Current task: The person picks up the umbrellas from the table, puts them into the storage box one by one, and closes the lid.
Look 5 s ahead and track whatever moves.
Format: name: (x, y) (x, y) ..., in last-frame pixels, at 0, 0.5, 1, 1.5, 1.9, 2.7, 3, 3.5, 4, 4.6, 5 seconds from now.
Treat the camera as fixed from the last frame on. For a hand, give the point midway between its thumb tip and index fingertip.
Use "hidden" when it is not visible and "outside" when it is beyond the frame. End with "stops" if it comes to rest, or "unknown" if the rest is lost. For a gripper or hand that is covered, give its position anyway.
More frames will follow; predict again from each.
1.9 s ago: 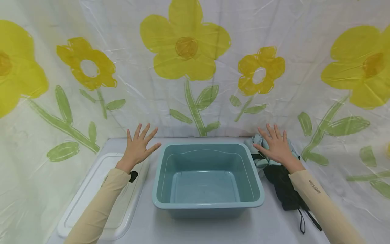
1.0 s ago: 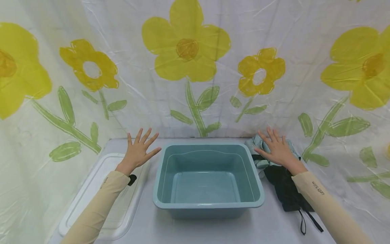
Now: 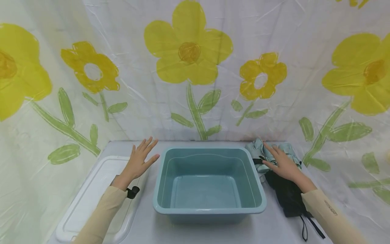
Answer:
black folded umbrella with loop strap: (286, 194) (286, 194) (286, 194) (286, 194) (286, 194) (284, 192) (282, 189) (279, 185) (277, 181) (275, 174) (273, 172)
left hand: (155, 149) (158, 152) (162, 156) (165, 158) stops
right hand: (262, 153) (267, 166) (270, 174) (272, 182) (272, 187) (272, 183) (271, 179) (270, 175) (268, 171) (268, 163) (264, 161)

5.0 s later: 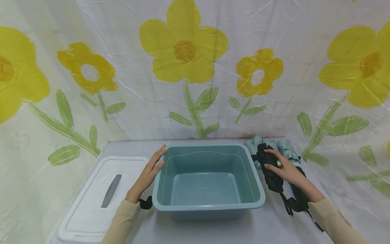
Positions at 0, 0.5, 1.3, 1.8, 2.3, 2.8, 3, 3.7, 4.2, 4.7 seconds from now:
black folded umbrella with loop strap: (271, 168) (269, 164) (267, 156) (262, 153) (248, 157) (239, 159) (237, 158) (222, 161) (212, 166) (203, 170)
right hand: (263, 158) (262, 153) (262, 145) (256, 142) (241, 145) (232, 148) (229, 147) (213, 150) (204, 156) (195, 160)

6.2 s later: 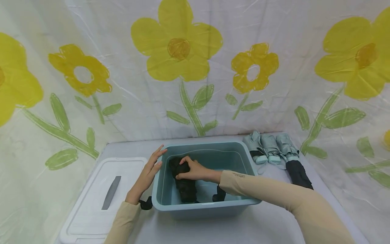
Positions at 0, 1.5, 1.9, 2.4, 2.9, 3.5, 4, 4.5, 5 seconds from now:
black folded umbrella with loop strap: (184, 180) (179, 186) stops
right hand: (176, 171) (174, 181) (174, 180) (175, 174) (179, 168) (186, 157) (199, 148) (212, 141) (224, 141)

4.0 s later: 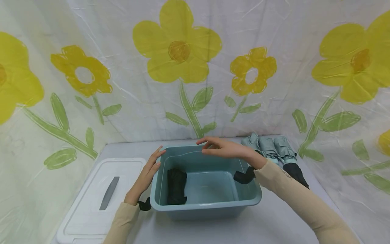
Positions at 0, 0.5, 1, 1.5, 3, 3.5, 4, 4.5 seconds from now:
right hand: (197, 148) (211, 142) (223, 142) (233, 142) (257, 157) (262, 163) (270, 168) (276, 174)

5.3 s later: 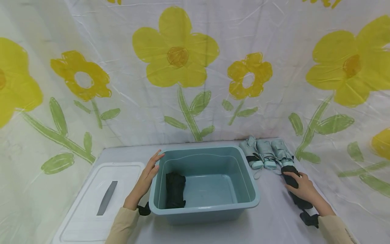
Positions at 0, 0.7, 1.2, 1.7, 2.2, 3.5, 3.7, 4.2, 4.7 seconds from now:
black folded umbrella: (297, 186) (296, 187) (298, 189) (293, 187) (286, 181) (272, 168) (272, 166) (269, 162) (263, 156)
right hand: (283, 180) (284, 180) (284, 179) (282, 176) (275, 171) (262, 156) (262, 154) (259, 149) (254, 144)

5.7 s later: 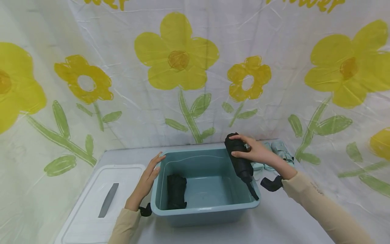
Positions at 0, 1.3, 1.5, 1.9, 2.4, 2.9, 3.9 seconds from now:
black folded umbrella: (239, 157) (222, 165) (220, 166) (215, 170) (209, 175) (202, 179) (196, 185)
right hand: (229, 146) (210, 155) (209, 156) (204, 159) (196, 164) (190, 167) (184, 175)

